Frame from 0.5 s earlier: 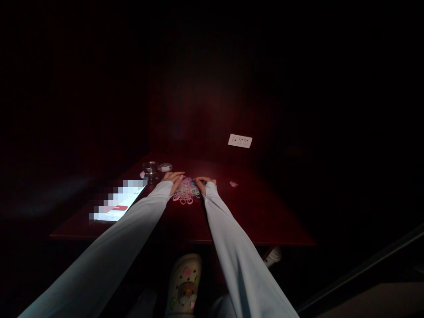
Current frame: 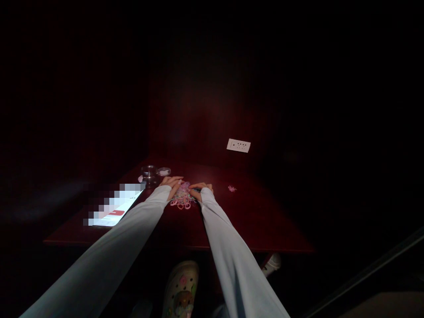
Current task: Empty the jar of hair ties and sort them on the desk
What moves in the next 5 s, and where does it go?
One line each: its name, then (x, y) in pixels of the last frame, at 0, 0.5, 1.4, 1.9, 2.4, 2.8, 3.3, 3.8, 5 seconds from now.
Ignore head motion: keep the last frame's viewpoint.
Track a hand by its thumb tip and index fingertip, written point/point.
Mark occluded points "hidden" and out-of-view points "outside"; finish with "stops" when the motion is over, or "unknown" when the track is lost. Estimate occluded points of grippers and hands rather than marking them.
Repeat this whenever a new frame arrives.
right hand: (188, 189)/(188, 188) (192, 185)/(190, 187) (190, 186)/(190, 188) (190, 185)/(189, 187) (190, 183)/(189, 187) (188, 188)/(187, 187) (189, 187)/(188, 189) (190, 182)/(189, 186) (201, 178)/(198, 185)

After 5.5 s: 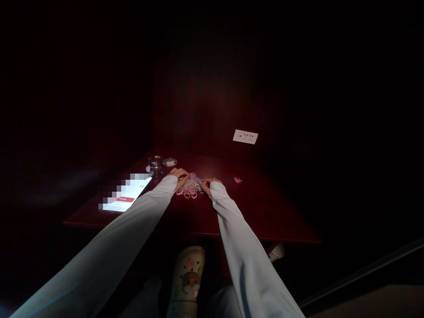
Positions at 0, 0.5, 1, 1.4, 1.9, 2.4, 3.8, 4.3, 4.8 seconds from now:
small pink hair tie: hidden hidden hidden hidden hidden hidden (206, 172) (237, 178) (238, 179)
right hand: (197, 181)/(204, 189) (200, 171)/(203, 182) (195, 174)/(194, 179) (198, 172)/(196, 173) (199, 173)/(198, 172) (195, 180)/(196, 180) (207, 169)/(206, 174) (238, 174)/(238, 179) (241, 177)/(241, 176)

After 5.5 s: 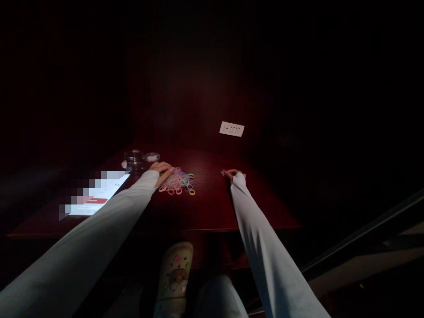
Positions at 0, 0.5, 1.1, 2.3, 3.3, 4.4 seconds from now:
left hand: (170, 168)/(172, 172) (164, 171)/(171, 173) (165, 171)/(168, 177) (173, 179)/(177, 172) (169, 170)/(171, 170) (174, 175)/(178, 175)
right hand: (224, 172)/(225, 174) (199, 170)/(193, 167) (190, 173)/(185, 177) (184, 182)/(181, 173) (185, 168)/(187, 169) (187, 184)/(186, 178)

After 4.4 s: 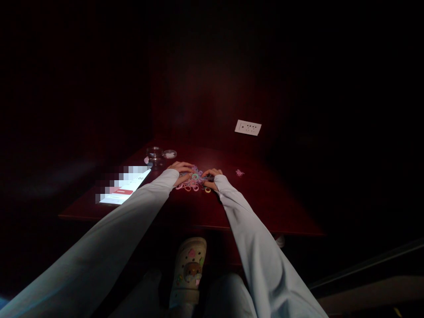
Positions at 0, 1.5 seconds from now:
right hand: (203, 182)/(201, 176) (200, 169)/(201, 171)

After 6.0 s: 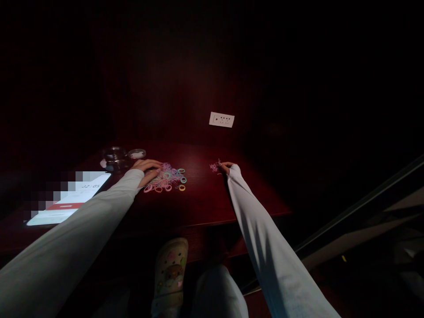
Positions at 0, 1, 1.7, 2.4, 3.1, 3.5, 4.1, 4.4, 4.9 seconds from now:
small pink hair tie: (219, 162) (204, 171) stops
right hand: (217, 161)/(219, 166) (211, 167)/(210, 168) (210, 171)/(211, 170) (211, 170)/(211, 171) (211, 170)/(211, 171) (209, 173)/(210, 172) (227, 158)/(226, 162) (223, 162)/(223, 166) unknown

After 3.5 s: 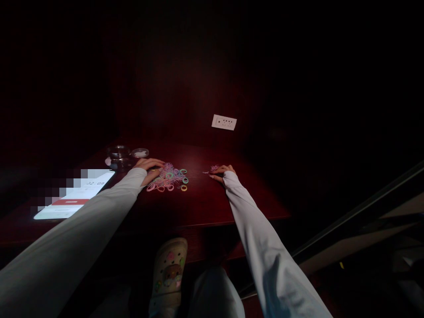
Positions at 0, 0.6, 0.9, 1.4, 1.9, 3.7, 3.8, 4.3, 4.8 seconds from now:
right hand: (210, 175)/(211, 174) (228, 160)/(227, 164) (224, 164)/(224, 168) unknown

